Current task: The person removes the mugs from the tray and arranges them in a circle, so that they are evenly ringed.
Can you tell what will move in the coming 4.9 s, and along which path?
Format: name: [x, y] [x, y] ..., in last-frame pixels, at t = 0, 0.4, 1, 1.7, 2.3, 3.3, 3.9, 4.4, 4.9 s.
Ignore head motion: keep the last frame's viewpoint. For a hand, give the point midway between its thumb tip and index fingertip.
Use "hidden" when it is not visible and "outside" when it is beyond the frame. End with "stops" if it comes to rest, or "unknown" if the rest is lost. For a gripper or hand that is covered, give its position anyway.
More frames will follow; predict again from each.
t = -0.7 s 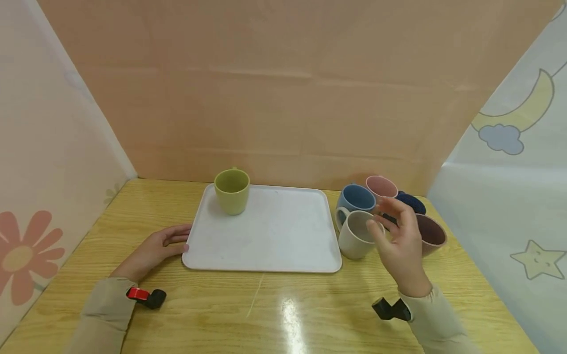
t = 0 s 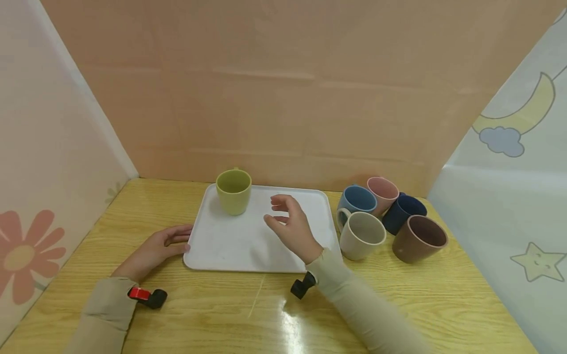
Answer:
yellow-green mug: [234, 192] [234, 192] [234, 191] [236, 197] [246, 213] [300, 236] [353, 271] [404, 292] [406, 273]
right hand: [271, 208] [252, 195] [238, 184] [240, 192] [251, 207] [311, 234] [369, 269] [423, 292] [426, 273]

